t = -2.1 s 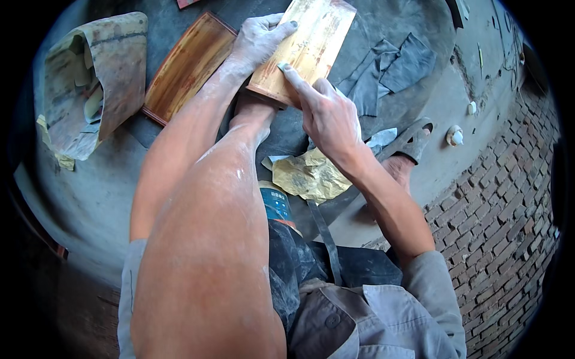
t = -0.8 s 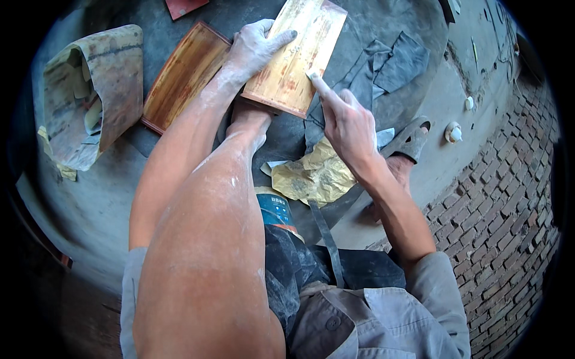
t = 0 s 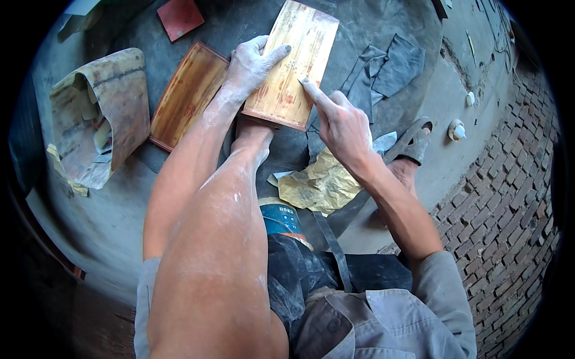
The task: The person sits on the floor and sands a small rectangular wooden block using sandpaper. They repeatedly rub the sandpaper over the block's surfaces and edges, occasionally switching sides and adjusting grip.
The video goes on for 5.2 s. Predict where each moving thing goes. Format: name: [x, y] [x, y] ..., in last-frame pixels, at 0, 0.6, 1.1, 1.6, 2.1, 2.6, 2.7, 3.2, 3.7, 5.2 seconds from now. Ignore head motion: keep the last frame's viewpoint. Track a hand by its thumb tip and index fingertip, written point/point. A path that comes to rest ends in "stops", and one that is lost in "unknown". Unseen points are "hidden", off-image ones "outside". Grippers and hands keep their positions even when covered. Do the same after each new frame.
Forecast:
pale rectangular wooden board: [292, 65] [292, 64] [291, 65] [290, 66] [291, 65] [291, 65] [292, 65] [301, 50] [300, 55] [291, 68]
folded gray and cream sandpaper: hidden hidden hidden hidden hidden [334, 120] [332, 119] [309, 97] [302, 91] [304, 44]
left hand: [288, 49]/[279, 45] [289, 49]/[280, 47] [289, 49]/[280, 46] [289, 49]/[280, 46] [287, 53]/[279, 49] [278, 42]/[276, 45] [279, 40]/[278, 47] [299, 78]/[293, 90] [258, 66]/[260, 76] [262, 123]/[251, 101]
right hand: [322, 107]/[307, 81] [316, 109]/[301, 80] [327, 104]/[307, 78] [322, 98]/[301, 74] [322, 103]/[304, 77] [339, 141]/[349, 124] [339, 122]/[346, 105] [321, 75]/[324, 80] [307, 107]/[297, 66] [286, 126]/[260, 109]

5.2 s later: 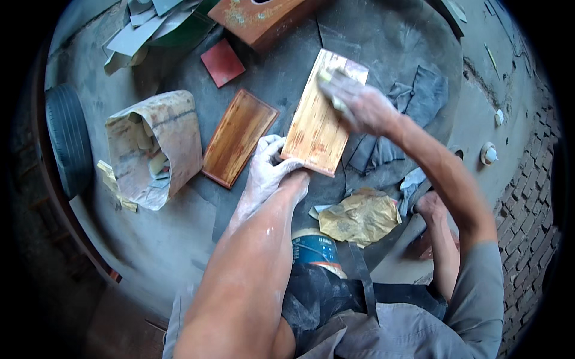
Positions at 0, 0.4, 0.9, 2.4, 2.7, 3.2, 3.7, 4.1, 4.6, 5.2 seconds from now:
pale rectangular wooden board: [324, 112] [326, 111] [319, 115] [328, 117] [330, 117] [323, 119] [328, 121] [330, 117] [326, 119] [418, 184]
folded gray and cream sandpaper: [333, 90] [332, 79] [305, 123] [367, 95] [363, 99] [340, 118] [340, 71] [348, 75] [320, 170] [450, 226]
left hand: [301, 164]/[292, 143] [301, 163]/[291, 145] [295, 167]/[285, 149] [293, 139]/[291, 147] [295, 139]/[292, 144] [291, 142]/[288, 146] [295, 141]/[292, 144] [296, 138]/[295, 146] [289, 136]/[287, 146] [390, 162]/[385, 130]
right hand: [323, 166]/[299, 152] [327, 126]/[309, 105] [314, 129]/[302, 104] [358, 133]/[351, 108] [355, 122]/[356, 99] [338, 124]/[343, 101] [334, 101]/[326, 78] [340, 104]/[339, 79] [327, 183]/[317, 153] [430, 231]/[435, 204]

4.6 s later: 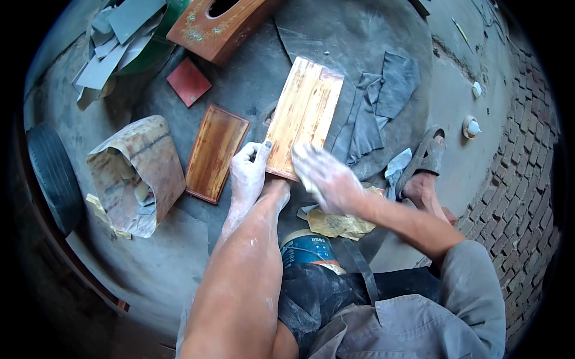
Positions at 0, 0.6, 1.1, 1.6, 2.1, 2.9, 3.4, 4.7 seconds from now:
pale rectangular wooden board: [305, 118] [411, 184] [383, 306] [358, 301] [370, 301] [363, 296] [367, 301] [368, 303]
folded gray and cream sandpaper: [305, 171] [442, 213] [433, 307] [397, 315] [380, 327] [356, 351] [359, 350] [357, 356]
left hand: [269, 142]/[269, 152] [368, 160]/[361, 127] [389, 309]/[403, 285] [357, 304]/[376, 288] [363, 307]/[376, 296] [352, 316]/[362, 301] [353, 316]/[366, 302] [355, 317]/[368, 300]
right hand: [314, 183]/[299, 155] [421, 221]/[423, 193] [427, 312]/[421, 311] [392, 313]/[403, 314] [379, 328]/[379, 326] [367, 339]/[370, 336] [368, 338]/[365, 339] [365, 346]/[361, 347]

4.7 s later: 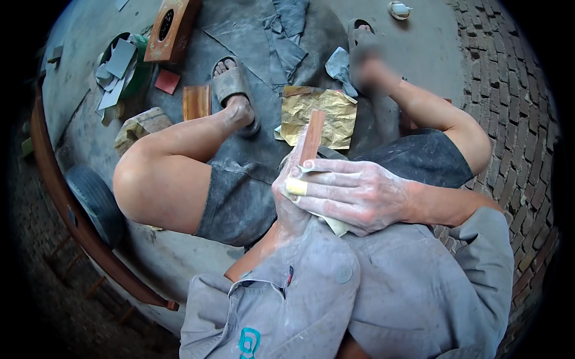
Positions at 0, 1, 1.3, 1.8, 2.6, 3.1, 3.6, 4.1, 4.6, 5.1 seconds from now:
pale rectangular wooden board: [310, 146] [295, 144] [290, 138] [290, 144] [292, 165] [292, 162] [300, 159] [317, 152] stops
folded gray and cream sandpaper: [322, 210] [313, 192] [308, 184] [317, 156] [322, 138] [322, 135] [292, 174] [302, 179] [304, 170] [311, 167]
left hand: [313, 174]/[304, 140] [302, 173]/[296, 147] [306, 166]/[300, 140] [309, 170]/[305, 145] [311, 175]/[308, 152] [303, 181]/[300, 160] [311, 161]/[307, 139] [330, 156]/[326, 151] [329, 155]/[325, 148] [327, 161]/[321, 147]
right hand: [330, 197]/[305, 181] [304, 191]/[292, 160] [296, 184]/[284, 148] [294, 174]/[292, 125] [306, 176]/[295, 141] [298, 173]/[292, 141] [339, 158]/[308, 139] [351, 166]/[317, 148] [351, 168]/[318, 147] [346, 170]/[312, 153]

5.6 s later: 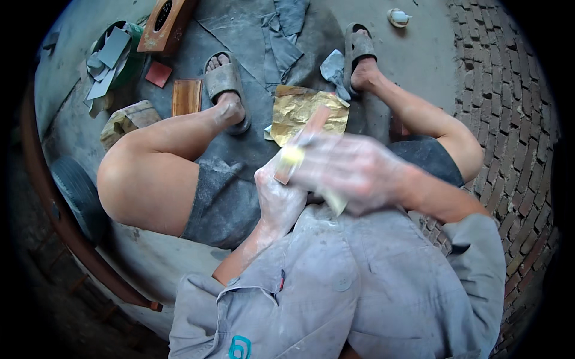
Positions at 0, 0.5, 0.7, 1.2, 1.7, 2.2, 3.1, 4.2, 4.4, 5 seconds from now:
pale rectangular wooden board: [304, 142] [294, 157] [297, 142] [284, 163] [261, 136] [288, 124] [270, 125] [295, 124] [292, 135] [298, 131]
folded gray and cream sandpaper: [318, 182] [339, 148] [315, 203] [335, 147] [295, 96] [286, 90] stops
light blue and cream sandpaper: [332, 67] [332, 67] [332, 67] [332, 67] [332, 67] [335, 79] [318, 81] [291, 137] [327, 130] [315, 168]
left hand: [304, 158]/[302, 135] [302, 164]/[298, 143] [301, 166]/[296, 149] [297, 166]/[289, 150] [259, 139]/[253, 136] [297, 130]/[290, 113] [276, 130]/[266, 119] [295, 147]/[296, 129] [301, 143]/[301, 123] [302, 147]/[301, 125]
right hand: [325, 176]/[297, 152] [321, 179]/[299, 148] [316, 189]/[295, 169] [315, 166]/[303, 150] [303, 92]/[307, 88] [336, 68]/[342, 64] [326, 79]/[318, 75] [320, 146]/[309, 129] [331, 138]/[317, 122] [320, 162]/[299, 135]

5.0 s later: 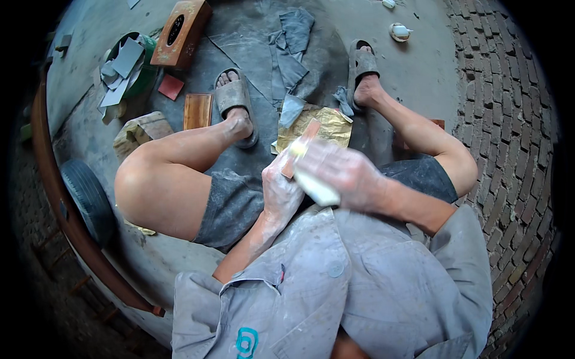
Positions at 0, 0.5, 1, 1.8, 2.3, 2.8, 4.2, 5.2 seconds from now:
pale rectangular wooden board: [302, 147] [298, 150] [290, 156] [296, 147] [308, 148] [300, 151] [284, 147] [288, 155]
light blue and cream sandpaper: [314, 181] [318, 155] [307, 127] [301, 184] [314, 194] [318, 164] [307, 184] [318, 152]
left hand: [306, 162]/[305, 142] [302, 161]/[299, 140] [303, 165]/[294, 146] [298, 168]/[295, 152] [306, 168]/[307, 153] [306, 163]/[304, 147] [292, 166]/[288, 150] [294, 165]/[292, 152]
right hand: [322, 177]/[302, 152] [316, 173]/[300, 144] [300, 158]/[299, 128] [310, 188]/[289, 161] [331, 192]/[293, 173] [330, 174]/[303, 151] [294, 193]/[283, 161] [314, 174]/[298, 146]

